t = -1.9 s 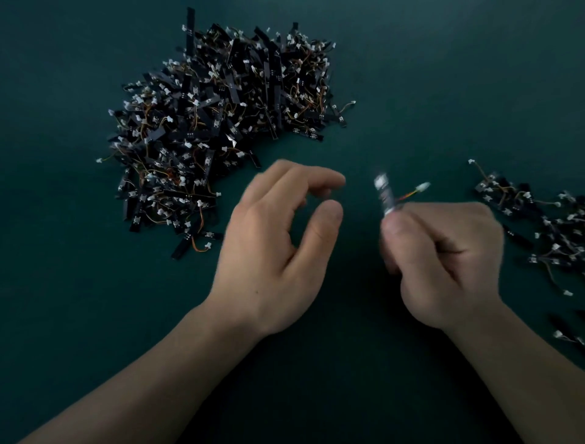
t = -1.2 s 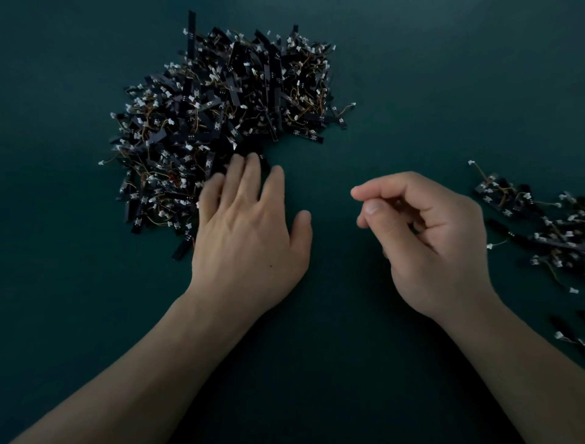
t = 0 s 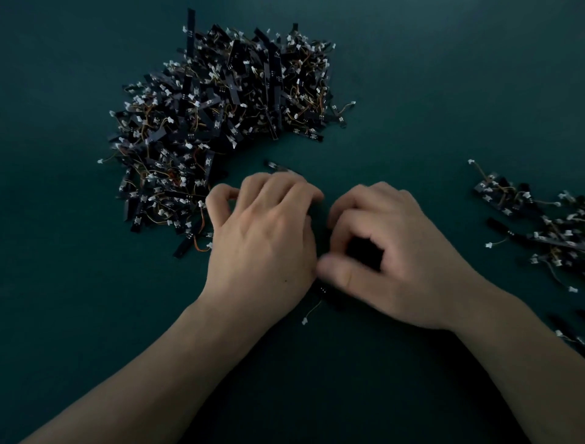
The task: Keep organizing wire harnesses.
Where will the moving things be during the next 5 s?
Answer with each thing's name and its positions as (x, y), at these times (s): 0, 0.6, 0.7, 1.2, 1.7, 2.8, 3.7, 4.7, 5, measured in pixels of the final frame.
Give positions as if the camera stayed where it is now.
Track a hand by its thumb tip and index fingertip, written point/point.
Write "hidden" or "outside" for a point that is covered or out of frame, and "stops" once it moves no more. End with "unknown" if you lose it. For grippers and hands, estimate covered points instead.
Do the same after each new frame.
black strip wire harness: (326, 294) (345, 211) (347, 206) (356, 196) (353, 212) (351, 223) (348, 227) hidden hidden
black strip wire harness: hidden hidden hidden hidden hidden hidden hidden (286, 174) (317, 193)
left hand: (300, 217)/(314, 202) (316, 191)/(320, 218) (312, 187)/(318, 210) (320, 191)/(327, 194) (335, 206)/(328, 234) (331, 218)/(320, 243) (323, 219)/(313, 247) (274, 219)/(309, 198) (296, 196)/(316, 182)
right hand: (313, 264)/(334, 257) (359, 198)/(351, 208) (370, 186)/(358, 226) (384, 179)/(366, 214) (365, 210)/(365, 235) (366, 217)/(369, 241) (356, 225)/(373, 253) (354, 208)/(361, 146) (347, 215)/(340, 176)

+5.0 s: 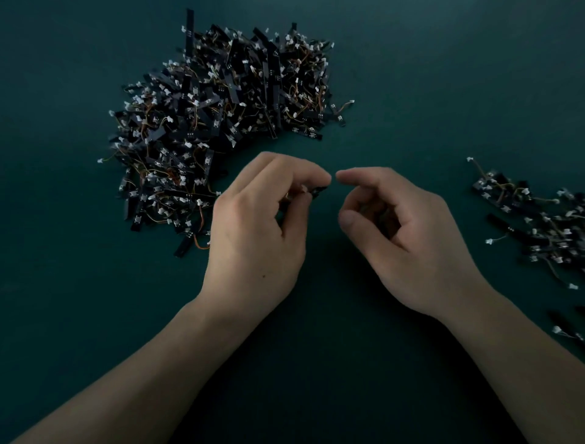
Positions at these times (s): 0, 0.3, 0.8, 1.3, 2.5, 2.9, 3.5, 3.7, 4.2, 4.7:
black strip wire harness: (316, 191) (338, 204) (355, 197) (345, 198) (349, 218) (348, 219) (411, 168) (441, 168) (534, 167) (534, 167)
black strip wire harness: hidden hidden hidden (267, 178) (267, 178) (267, 178) (294, 185) (303, 187) (324, 192) (337, 192)
left hand: (295, 194)/(315, 180) (320, 207)/(332, 174) (245, 209)/(298, 168) (320, 192)/(321, 215) (331, 214)/(324, 236) (326, 219)/(321, 239) (305, 189)/(313, 165) (302, 204)/(290, 176) (309, 186)/(315, 182) (303, 176)/(321, 165)
right hand: (346, 212)/(339, 174) (345, 205)/(343, 195) (381, 173)/(371, 188) (362, 194)/(352, 214) (364, 211)/(373, 248) (362, 214)/(372, 251) (399, 191)/(380, 224) (390, 183)/(388, 132) (360, 196)/(348, 185) (352, 204)/(352, 201)

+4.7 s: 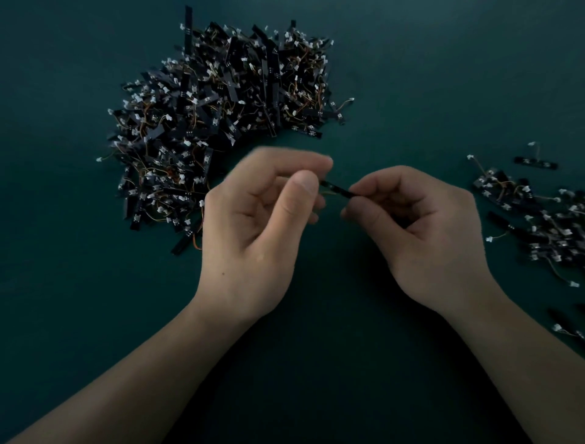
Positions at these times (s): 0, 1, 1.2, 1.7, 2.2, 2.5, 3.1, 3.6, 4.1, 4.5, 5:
black strip wire harness: (336, 189) (349, 210) (347, 212) (350, 212) (348, 212) (348, 215) (351, 219) (348, 225) (350, 225) (346, 227) (348, 223)
left hand: (302, 173)/(320, 163) (327, 201)/(328, 223) (325, 202)/(327, 224) (327, 203)/(328, 223) (324, 202)/(328, 225) (325, 207)/(327, 228) (324, 209)/(328, 231) (322, 217)/(325, 237) (326, 215)/(328, 237) (322, 216)/(322, 236) (314, 199)/(335, 190)
right hand: (352, 202)/(352, 199) (359, 205)/(362, 241) (358, 206)/(361, 241) (362, 209)/(365, 244) (362, 207)/(367, 243) (364, 210)/(366, 245) (365, 216)/(369, 249) (361, 219)/(365, 252) (363, 220)/(371, 256) (360, 221)/(370, 255) (363, 222)/(400, 262)

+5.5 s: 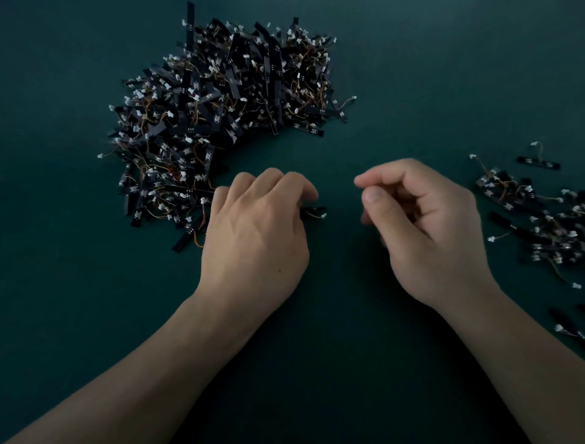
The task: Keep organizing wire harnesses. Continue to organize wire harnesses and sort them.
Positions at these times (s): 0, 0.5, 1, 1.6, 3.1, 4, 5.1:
black strip wire harness: (311, 211) (344, 203) (345, 206) (346, 215) (348, 217) hidden hidden
left hand: (289, 206)/(309, 195) (320, 195)/(328, 207) (328, 204)/(325, 218) (328, 213)/(322, 229) (326, 211)/(323, 229) (297, 187)/(311, 183) (277, 219)/(305, 150)
right hand: (372, 189)/(358, 185) (358, 194)/(354, 218) (359, 203)/(359, 236) (360, 207)/(365, 242) (363, 212)/(368, 248) (432, 166)/(413, 133) (371, 191)/(352, 192)

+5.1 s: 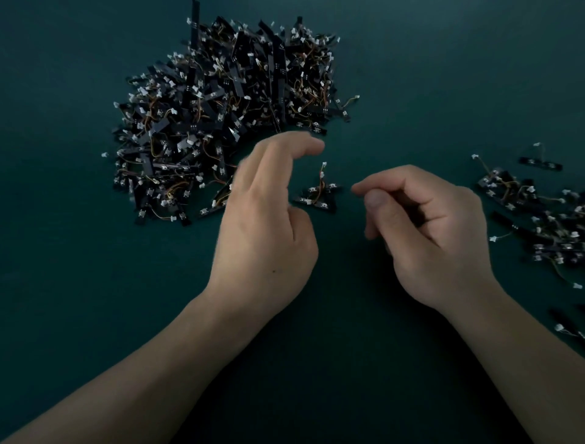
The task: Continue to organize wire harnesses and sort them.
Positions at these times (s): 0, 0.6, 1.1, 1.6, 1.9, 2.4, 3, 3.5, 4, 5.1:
black strip wire harness: hidden (330, 200) (350, 197) (353, 206) (352, 209) (353, 213) (352, 212) (354, 217) (352, 216) hidden
black strip wire harness: (315, 203) (315, 203) (315, 203) hidden hidden hidden hidden hidden hidden (329, 213)
left hand: (280, 217)/(309, 149) (312, 197)/(314, 197) (340, 199)/(339, 188) (335, 197)/(336, 223) (330, 199)/(329, 227) (331, 202)/(329, 229) (326, 201)/(327, 229) (330, 205)/(329, 231) (329, 201)/(328, 226) (313, 215)/(322, 215)
right hand: (374, 190)/(356, 191) (360, 195)/(352, 185) (371, 191)/(370, 226) (366, 201)/(368, 226) (366, 205)/(369, 229) (370, 207)/(373, 233) (367, 208)/(371, 234) (368, 212)/(373, 237) (364, 213)/(370, 237) (380, 185)/(361, 187)

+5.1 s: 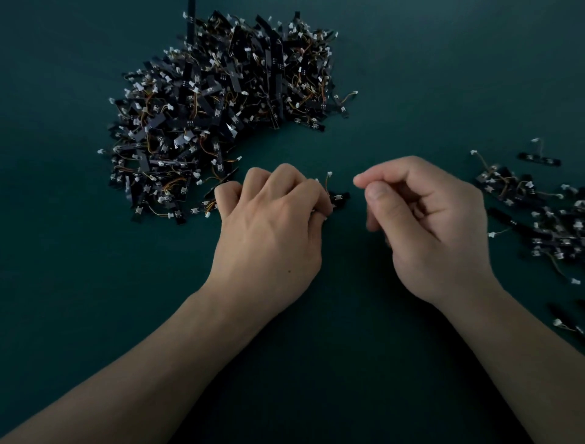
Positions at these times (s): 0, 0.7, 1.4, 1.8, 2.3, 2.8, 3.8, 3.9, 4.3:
black strip wire harness: (327, 209) (325, 193) (359, 187) (352, 193) (350, 194) (335, 185) (351, 203) (355, 206) (355, 212)
black strip wire harness: (337, 198) (336, 194) (359, 195) (365, 180) (346, 206) (364, 206) (349, 216) (349, 216) hidden
left hand: (311, 211)/(320, 211) (309, 191)/(324, 184) (331, 197)/(343, 188) (323, 188)/(333, 197) (312, 189)/(317, 223) (294, 183)/(293, 220) (326, 195)/(309, 231) (332, 199)/(308, 234) (333, 205)/(315, 237)
right hand: (378, 180)/(359, 182) (374, 180)/(357, 183) (372, 180)/(361, 208) (377, 181)/(366, 211) (371, 191)/(348, 202) (382, 203)/(376, 223) (372, 199)/(372, 236) (369, 201)/(373, 236) (372, 204)/(382, 240)

